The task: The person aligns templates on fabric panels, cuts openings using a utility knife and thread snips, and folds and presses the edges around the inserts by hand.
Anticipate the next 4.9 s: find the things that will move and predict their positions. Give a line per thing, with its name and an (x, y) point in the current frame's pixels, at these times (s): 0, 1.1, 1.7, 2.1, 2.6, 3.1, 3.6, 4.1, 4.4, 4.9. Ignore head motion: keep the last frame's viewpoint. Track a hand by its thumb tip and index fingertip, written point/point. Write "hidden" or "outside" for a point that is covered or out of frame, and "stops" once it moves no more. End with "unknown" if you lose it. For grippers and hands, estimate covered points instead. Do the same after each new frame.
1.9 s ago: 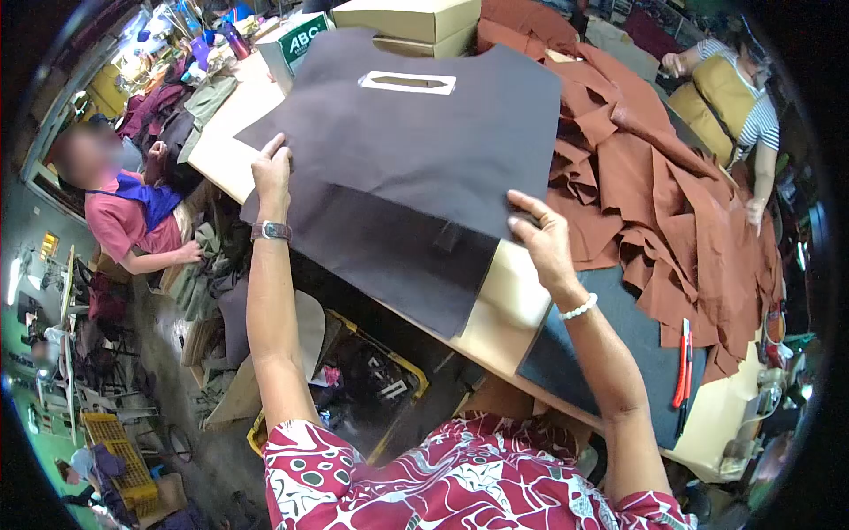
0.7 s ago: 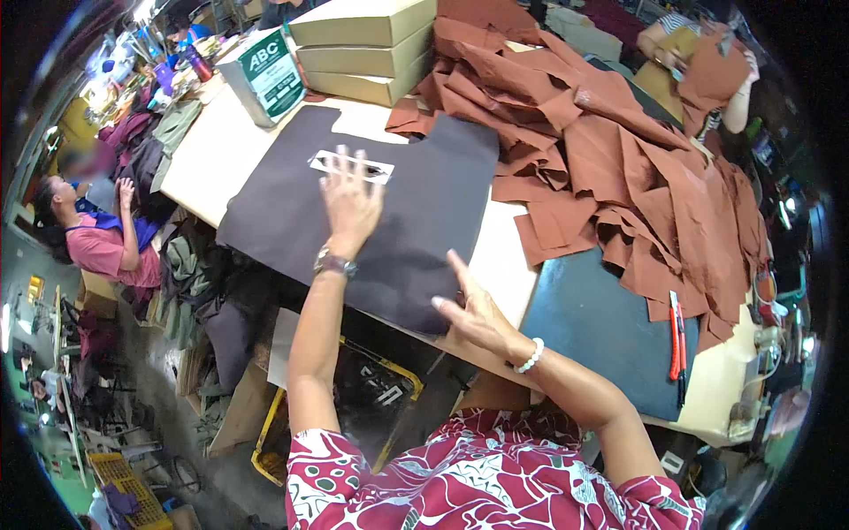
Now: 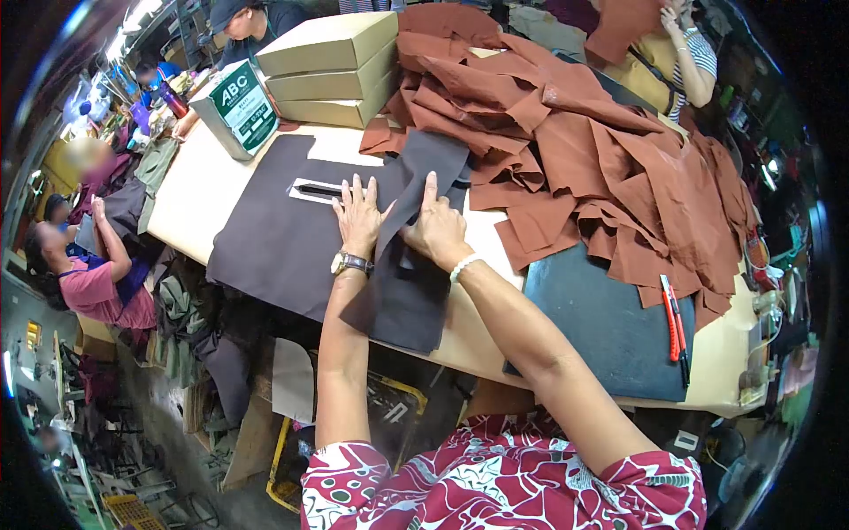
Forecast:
dark fabric panel with slot insert: (321, 238) (352, 242) stops
dark fabric panel with slot insert: hidden hidden (669, 516) (669, 516) (650, 516) (644, 514) (665, 516) (644, 428) (635, 385) (601, 310)
hammer with fabric-wrapped head: (414, 238) (435, 208) (424, 200) stops
left hand: (395, 203)/(371, 179) (397, 200)/(367, 178) (394, 195)/(380, 172) (495, 208)/(481, 163) (624, 361)/(633, 325) (619, 352)/(628, 320) (630, 379)/(640, 345) (612, 329)/(619, 321) (619, 213)/(610, 209) (646, 325)/(651, 274)
right hand: (404, 231)/(441, 174) (430, 226)/(435, 193) (498, 431)/(497, 410) (674, 458)/(677, 454) (648, 506)/(661, 491) (637, 512)/(643, 505) (655, 493)/(654, 478) (642, 437)/(647, 407) (645, 417)/(658, 411) (628, 349)/(637, 340)

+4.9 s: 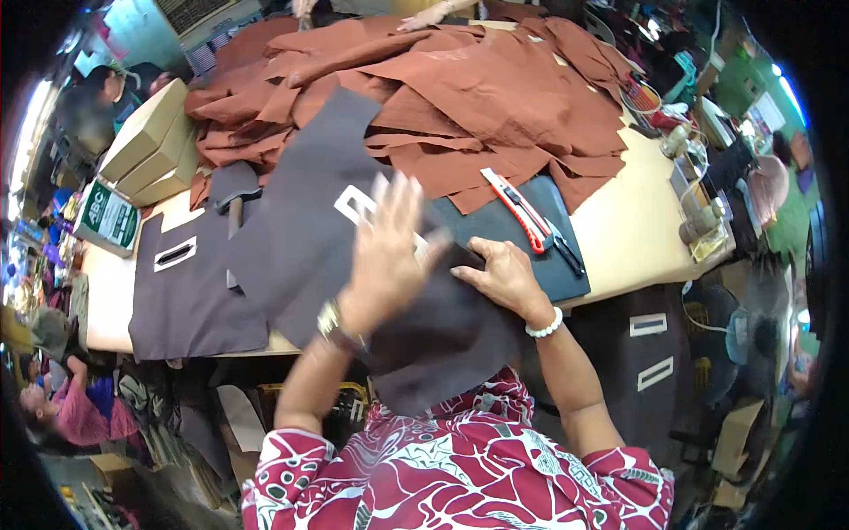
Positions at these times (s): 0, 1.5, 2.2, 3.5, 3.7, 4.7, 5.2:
dark fabric panel with slot insert: (358, 252) (391, 262) stops
red utility knife: (517, 211) (523, 232) (483, 248) (388, 231) (387, 230) (448, 277) (473, 286)
left hand: (444, 239)/(413, 182) (550, 335)/(543, 289) (405, 280)/(357, 230) (408, 281)/(357, 231) unknown
right hand: (457, 271)/(473, 255) (539, 236)/(536, 217) (484, 252)/(478, 225) (402, 237)/(378, 228) (406, 247)/(379, 227) (486, 306)/(445, 270) (479, 309)/(466, 270)

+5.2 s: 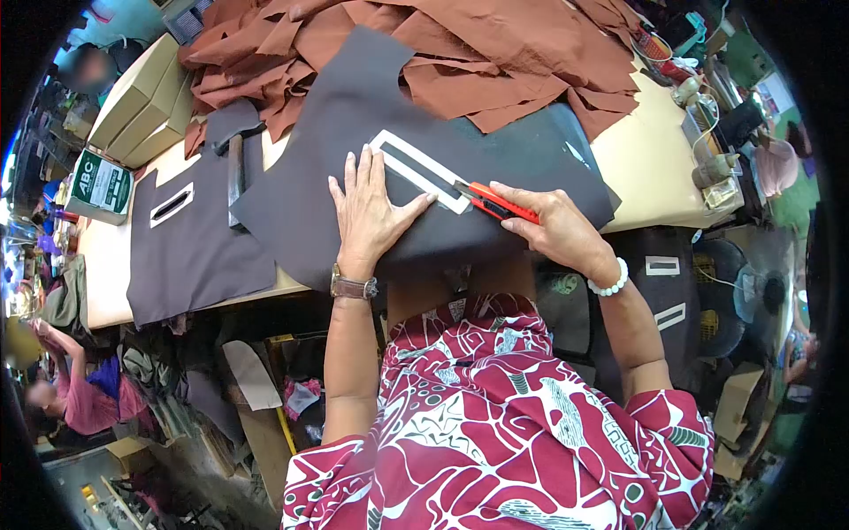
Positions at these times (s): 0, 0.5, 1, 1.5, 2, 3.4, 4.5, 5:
red utility knife: (499, 203) (472, 183) (413, 159) (406, 148) (438, 169) (560, 133) (540, 116) (540, 116)
left hand: (430, 200)/(374, 150) (431, 198)/(372, 149) (431, 196)/(373, 148) (433, 198)/(374, 149) (430, 199)/(372, 149) (360, 168)/(297, 142) (301, 171)/(296, 175) (409, 191)/(395, 165)
right hand: (508, 224)/(493, 183) (480, 202)/(472, 167) (431, 177)/(415, 144) (429, 156)/(402, 140) (458, 178)/(432, 157) (558, 134)/(563, 128) (483, 160)/(485, 169) (586, 151)/(592, 149)

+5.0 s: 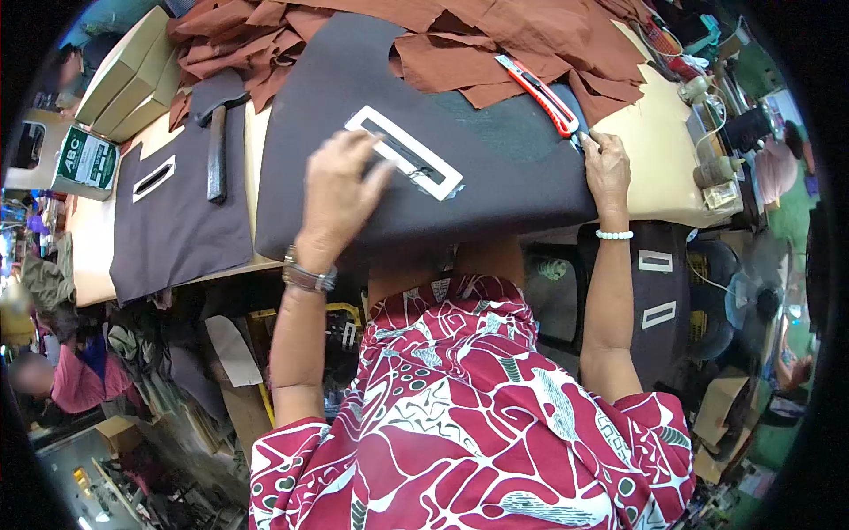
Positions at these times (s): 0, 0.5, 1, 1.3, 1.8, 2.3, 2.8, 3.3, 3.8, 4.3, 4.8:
dark fabric panel with slot insert: (401, 170) (392, 172) (395, 184) (389, 190) (391, 184) (387, 194) (374, 194) (397, 182) (412, 176) (426, 155) (437, 167)
black thread snips: (580, 144) (584, 144) (599, 142) (431, 183) (422, 174) (413, 173) (417, 187) (425, 193) (435, 180) (448, 172) (485, 176)
left hand: (392, 165)/(378, 137) (275, 161)/(260, 164) (322, 150)/(323, 152) (346, 130)/(352, 135) (357, 147)/(345, 131) (365, 156)/(359, 142) (356, 150)/(354, 139) (377, 160)/(386, 160) (394, 158)/(398, 151) (408, 136)/(412, 131) (415, 121)/(412, 107)
right hand: (585, 136)/(591, 135) (592, 146)/(597, 149) (610, 143)/(602, 129) (422, 151)/(408, 154) (423, 156)/(421, 162) (409, 152)/(415, 156) (420, 170)/(425, 180) (439, 172)/(440, 180) (443, 171)/(451, 176) (462, 155)/(464, 161) (460, 164)/(463, 120)

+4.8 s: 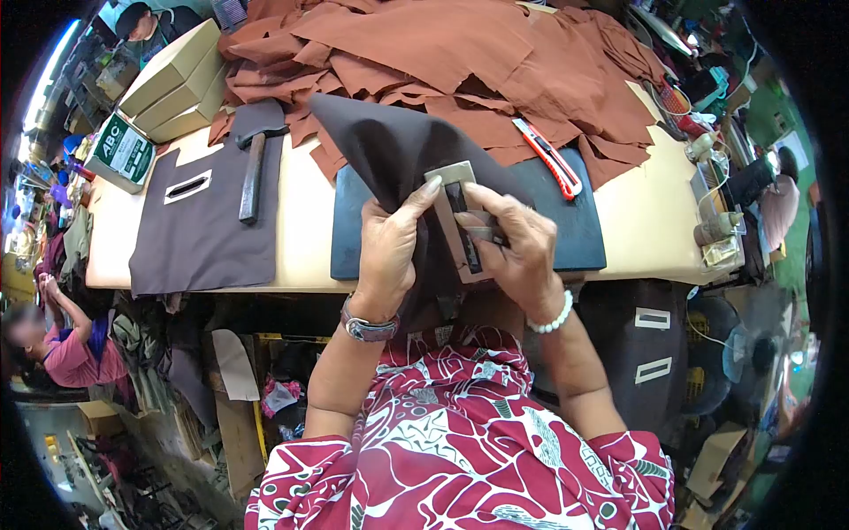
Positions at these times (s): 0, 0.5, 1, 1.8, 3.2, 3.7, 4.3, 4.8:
dark fabric panel with slot insert: (448, 223) (445, 228) (435, 218) (409, 239) (449, 211) (453, 210) (446, 223) (453, 224)
black thread snips: (488, 233) (474, 221) (500, 153) (530, 200) (499, 206) (481, 207) (492, 220) (488, 213)
left hand: (434, 182)/(433, 169) (441, 195)/(447, 181) (418, 169)/(421, 158) (439, 238)/(458, 214) (434, 152)/(441, 144) (446, 169)/(448, 159) (438, 176)/(441, 166) (449, 178)/(451, 167)
right hand: (468, 222)/(473, 185) (469, 209)/(464, 190) (478, 160)/(474, 159) (506, 218)/(490, 192) (503, 210)/(505, 191) (495, 213)/(493, 210) (476, 223)/(508, 207) (480, 219)/(505, 206)

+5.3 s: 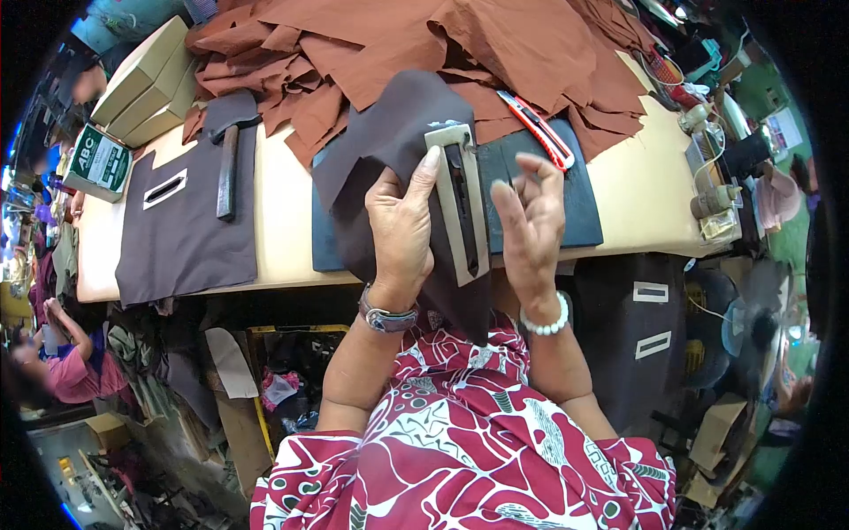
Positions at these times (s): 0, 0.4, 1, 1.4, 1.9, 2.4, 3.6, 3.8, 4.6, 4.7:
dark fabric panel with slot insert: (443, 205) (435, 212) (400, 221) (401, 231) (358, 243) (355, 242) (428, 238) (426, 227) (426, 204) (426, 203)
black thread snips: (512, 185) (559, 147) (497, 128) (507, 129) (524, 129) (522, 127) (459, 238) (459, 225) (452, 211) (452, 210)
left hand: (433, 154)/(437, 144) (415, 159)/(416, 145) (371, 173)/(371, 166) (376, 179)/(374, 172) (320, 199)/(319, 180) (322, 196)/(320, 179) (420, 199)/(414, 181) (419, 195)/(417, 180) (422, 177)/(421, 163) (422, 177)/(421, 163)
right hand: (493, 183)/(518, 162) (545, 138)/(564, 128) (490, 127)/(500, 126) (501, 124)/(508, 127) (511, 128)/(511, 127) (507, 124)/(513, 125) (477, 231)/(468, 228) (472, 214)/(467, 212) (464, 205)/(465, 201) (461, 205)/(464, 201)

